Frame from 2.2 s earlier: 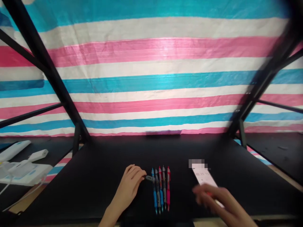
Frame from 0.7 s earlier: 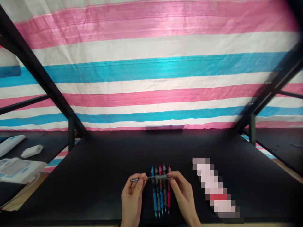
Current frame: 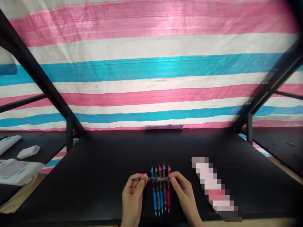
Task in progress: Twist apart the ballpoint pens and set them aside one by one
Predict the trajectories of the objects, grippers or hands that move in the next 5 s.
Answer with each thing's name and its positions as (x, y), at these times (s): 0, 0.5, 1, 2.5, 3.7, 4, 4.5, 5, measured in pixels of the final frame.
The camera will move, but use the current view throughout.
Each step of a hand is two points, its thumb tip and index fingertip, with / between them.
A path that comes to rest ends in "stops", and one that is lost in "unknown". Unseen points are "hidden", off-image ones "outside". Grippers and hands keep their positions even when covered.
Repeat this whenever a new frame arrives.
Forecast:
right hand: (170, 177)/(169, 184) (169, 177)/(169, 182) (168, 178)/(167, 181) (170, 182)/(170, 181) (167, 184)/(164, 178) (166, 185)/(164, 178) (165, 186)/(166, 189) (162, 189)/(164, 198)

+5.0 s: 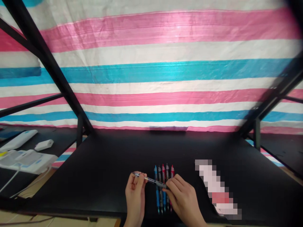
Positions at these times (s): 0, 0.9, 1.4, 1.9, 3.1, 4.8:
gray ballpoint pen: (151, 180) (142, 179) (130, 190) (128, 187) (119, 182) hidden
left hand: (143, 175)/(141, 175) (132, 171)/(132, 167) (129, 171)/(123, 166) (128, 169)/(123, 166) (122, 166)/(121, 160) unknown
right hand: (165, 186)/(167, 195) (158, 188)/(156, 202) (168, 185)/(163, 184) (166, 185)/(162, 187) unknown

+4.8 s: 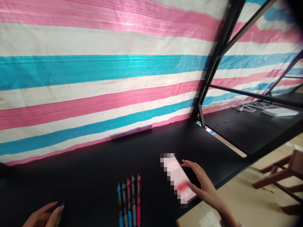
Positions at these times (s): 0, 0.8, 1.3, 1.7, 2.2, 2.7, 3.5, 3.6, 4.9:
blue ballpoint pen: (120, 209) (120, 209) (119, 218) (108, 218) (114, 219) (120, 212) (115, 214) (116, 214) (120, 213)
right hand: (188, 181)/(184, 163) (189, 184)/(185, 163) (193, 186)/(188, 178) (131, 212)/(126, 213) (133, 206)/(128, 217) (136, 206)/(133, 207) (138, 198)/(141, 209) (136, 201)/(138, 202) (140, 201)/(141, 199)

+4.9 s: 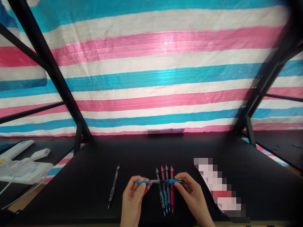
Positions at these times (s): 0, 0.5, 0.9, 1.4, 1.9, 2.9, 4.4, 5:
blue ballpoint pen: (159, 182) (159, 178) (160, 178) (159, 181) (156, 182) (155, 182) (143, 188) (140, 185)
left hand: (145, 182)/(143, 181) (140, 179)/(139, 181) (141, 179)/(140, 180) (147, 181)/(146, 181) (147, 183)/(145, 183) (145, 181)/(144, 181) (138, 170)/(134, 166) (135, 166)/(132, 160)
right hand: (174, 181)/(175, 181) (185, 179)/(183, 176) (185, 179)/(184, 176) (176, 185)/(175, 183) unknown

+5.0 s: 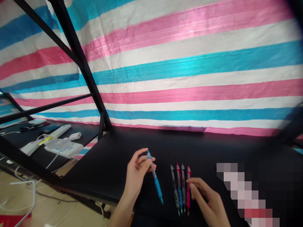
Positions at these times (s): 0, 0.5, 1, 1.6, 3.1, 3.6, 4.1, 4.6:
blue ballpoint pen: (155, 177) (135, 165) (133, 172) (136, 170) stops
gray ballpoint pen: (175, 190) (175, 190) (175, 190) (175, 190) (171, 178) (176, 174) (175, 179) (172, 177)
left hand: (151, 158)/(147, 151) (135, 148)/(133, 143) (141, 158)/(140, 153) (156, 175)/(163, 170) (173, 175)/(173, 181) (164, 170)/(161, 160) (161, 172)/(159, 170) (160, 172)/(157, 170)

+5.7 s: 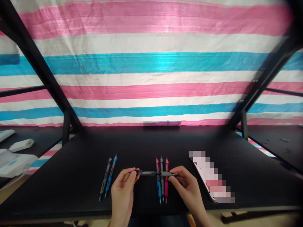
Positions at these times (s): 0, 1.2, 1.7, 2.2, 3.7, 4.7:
gray ballpoint pen: (152, 173) (156, 173) (153, 175) (153, 175) (151, 175) (137, 177)
left hand: (135, 171)/(133, 170) (134, 171)/(132, 170) (138, 171)/(136, 170) (141, 173)/(138, 171) (139, 172)/(136, 169) (136, 160)/(132, 152)
right hand: (169, 175)/(170, 175) (183, 175)/(185, 176) (171, 178)/(170, 177) (170, 176)/(168, 181) (168, 175)/(172, 191) (172, 173)/(167, 178)

